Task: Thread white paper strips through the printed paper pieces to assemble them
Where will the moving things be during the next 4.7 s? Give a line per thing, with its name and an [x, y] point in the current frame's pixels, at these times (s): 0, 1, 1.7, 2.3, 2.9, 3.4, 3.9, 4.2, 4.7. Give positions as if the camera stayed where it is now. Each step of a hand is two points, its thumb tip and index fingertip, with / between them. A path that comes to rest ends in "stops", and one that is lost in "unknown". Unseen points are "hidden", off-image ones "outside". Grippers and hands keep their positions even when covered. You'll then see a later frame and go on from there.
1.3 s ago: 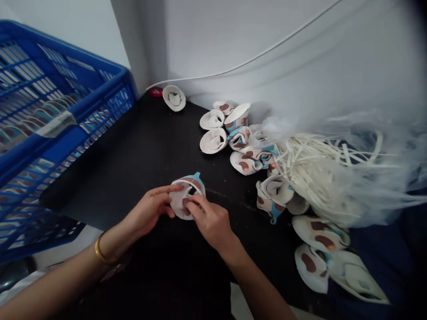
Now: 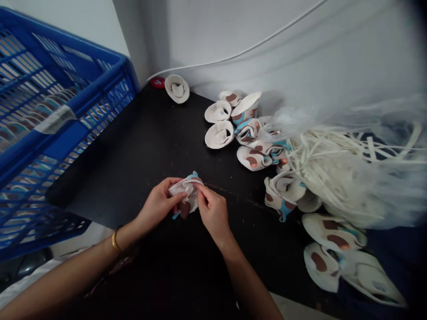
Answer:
white shoe-shaped piece with brown and blue print: [186, 193] [186, 197] [189, 198] [188, 202] [195, 198] [194, 194] [196, 192] [195, 187] [193, 188]
left hand: [189, 191]/[185, 183] [190, 195]/[186, 193] [191, 196]/[188, 192] [190, 192]/[187, 192] [196, 209]/[197, 198] [200, 203]/[196, 195] [203, 195]/[201, 189] [199, 187]/[198, 187] [197, 189]/[196, 187]
right hand: [199, 191]/[190, 183] [195, 200]/[194, 192] [196, 204]/[187, 193] [205, 204]/[198, 196] [215, 198]/[209, 194] [205, 206]/[199, 198] [207, 198]/[201, 186] [205, 190]/[199, 180] [204, 195]/[196, 184]

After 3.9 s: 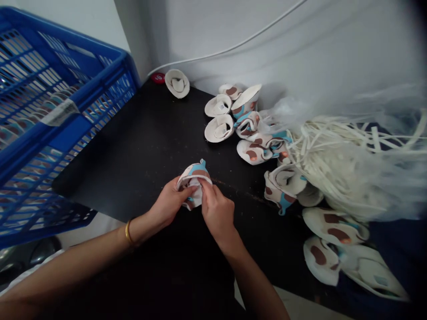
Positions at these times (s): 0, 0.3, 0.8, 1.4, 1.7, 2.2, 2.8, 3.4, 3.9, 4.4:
white shoe-shaped piece with brown and blue print: [194, 184] [194, 179] [192, 180] [198, 183] [200, 187] [194, 199] [170, 136] [173, 83] [175, 92] [172, 83]
white oval cupped piece: [177, 83] [177, 83] [177, 83] [177, 83] [177, 83] [177, 83] [177, 83] [175, 90] [174, 96] [173, 85]
left hand: [200, 185]/[199, 181] [197, 179]/[197, 179] [195, 180]/[195, 179] [195, 178]/[198, 176] [189, 188]/[189, 177] [187, 190]/[186, 188] [145, 122]/[150, 115] [173, 73]/[174, 76] [169, 88]/[172, 83] [170, 85]/[168, 83]
right hand: [205, 189]/[200, 178] [203, 182]/[198, 173] [202, 187]/[195, 176] [204, 200]/[194, 189] [209, 190]/[207, 191] [205, 202]/[198, 186] [187, 136]/[177, 139] [186, 86]/[179, 90] [181, 95]/[177, 95] [179, 91]/[174, 90]

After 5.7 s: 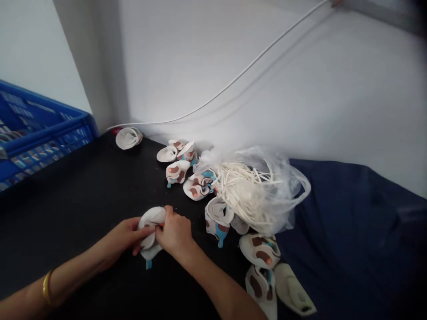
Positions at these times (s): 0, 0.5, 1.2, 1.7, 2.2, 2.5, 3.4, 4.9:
white shoe-shaped piece with brown and blue print: [152, 231] [129, 227] [131, 224] [130, 224] [131, 224] [132, 223] [131, 223] [129, 221]
bunch of white strips: hidden hidden hidden hidden hidden [228, 177] [161, 197] [161, 204]
small threading tool with orange handle: hidden hidden hidden hidden [188, 216] [189, 218] [193, 223] [135, 223]
left hand: [158, 225]/[153, 232] [128, 218]/[125, 228] [126, 218]/[128, 226] [125, 217]/[126, 225] [128, 217]/[128, 225] [129, 217]/[128, 226] [128, 217]/[129, 225] [126, 222]/[129, 224]
right hand: [159, 227]/[166, 208] [211, 182]/[209, 181] [218, 184]/[213, 182] [217, 183]/[210, 180] [191, 206]/[188, 209] [225, 172]/[230, 169] [189, 221]/[184, 219] [131, 222]/[131, 221]

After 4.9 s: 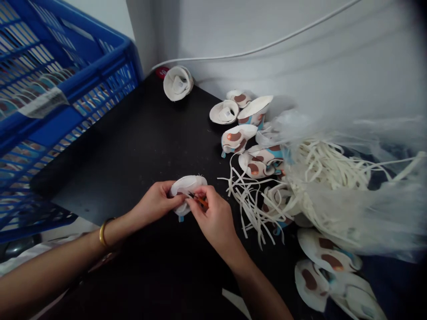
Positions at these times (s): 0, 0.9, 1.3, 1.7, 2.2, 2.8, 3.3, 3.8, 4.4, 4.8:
white shoe-shaped piece with brown and blue print: [187, 192] [188, 192] [195, 191] [200, 181] [202, 181] [188, 187] [187, 201] [191, 205] [190, 207] [182, 167]
single white strip: [189, 195] [191, 195] hidden hidden hidden [198, 224] [183, 240] [187, 241] [201, 197] [196, 191]
small threading tool with orange handle: [199, 201] [195, 199] hidden hidden hidden hidden [199, 221] [208, 197] [229, 207] [247, 216]
left hand: [190, 198]/[189, 196] [189, 193]/[185, 196] [188, 192]/[195, 191] [190, 188]/[199, 170] [196, 188]/[206, 174] [177, 198]/[194, 194] [178, 212]/[191, 207] [187, 217]/[188, 211] [177, 214]/[191, 216] [174, 175]/[175, 173]
right hand: [195, 200]/[195, 198] [199, 202]/[191, 202] [196, 198]/[191, 205] [195, 192]/[193, 191] [196, 188]/[193, 191] [220, 223]/[211, 228] [198, 215]/[188, 215] [193, 208]/[194, 207] [211, 187]/[214, 190] [225, 203]/[214, 214]

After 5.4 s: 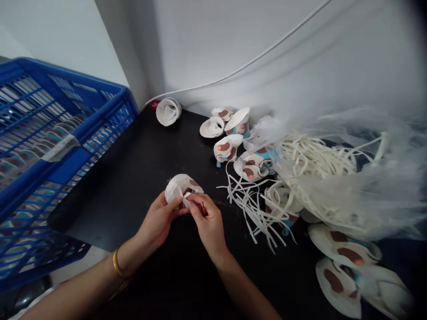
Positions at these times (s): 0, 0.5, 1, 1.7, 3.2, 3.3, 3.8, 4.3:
white shoe-shaped piece with brown and blue print: [183, 191] [186, 196] [180, 205] [183, 211] [177, 213] [175, 212] [178, 211] [179, 210]
single white strip: [186, 197] [200, 187] [193, 232] [187, 242] [181, 246] [180, 245] [182, 241] [184, 233]
small threading tool with orange handle: [199, 206] [205, 198] hidden hidden hidden hidden [191, 221] [190, 218]
left hand: [184, 196]/[183, 188] [188, 203]/[187, 195] [178, 202]/[179, 200] [186, 213]/[191, 200] [183, 212]/[184, 206] [182, 211]/[183, 205] [184, 215]/[183, 207] [181, 215]/[180, 213]
right hand: [191, 201]/[187, 198] [193, 195]/[192, 198] [186, 209]/[183, 209] [191, 216]/[189, 224] [184, 222]/[184, 230] [185, 223]/[183, 226] [194, 227]/[186, 225] [197, 226]/[192, 223]

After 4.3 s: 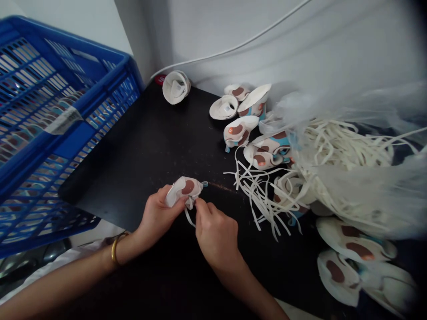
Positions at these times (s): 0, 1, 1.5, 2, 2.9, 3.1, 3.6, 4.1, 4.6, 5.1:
white shoe-shaped piece with brown and blue print: [184, 192] [183, 182] [188, 194] [188, 194] [183, 193] [182, 193] stops
single white strip: [189, 214] [183, 199] [194, 221] [201, 220] [192, 228] [196, 206] [187, 209] [185, 211] stops
small threading tool with orange handle: [195, 201] [219, 196] [207, 191] [206, 187] hidden hidden [195, 204] [193, 206] [192, 206] [192, 200]
left hand: [186, 197]/[185, 195] [186, 180]/[184, 175] [194, 191]/[193, 186] [191, 202]/[191, 190] [186, 192]/[188, 190] [185, 190]/[187, 186] [183, 194]/[185, 189] [183, 194]/[183, 191] stops
right hand: [202, 209]/[196, 205] [207, 194]/[203, 193] [200, 192]/[204, 198] [201, 188]/[204, 195] [185, 207]/[177, 206] [191, 205]/[184, 210] [186, 201]/[185, 218] [183, 204]/[183, 219] [183, 202]/[183, 218] [192, 202]/[187, 211]

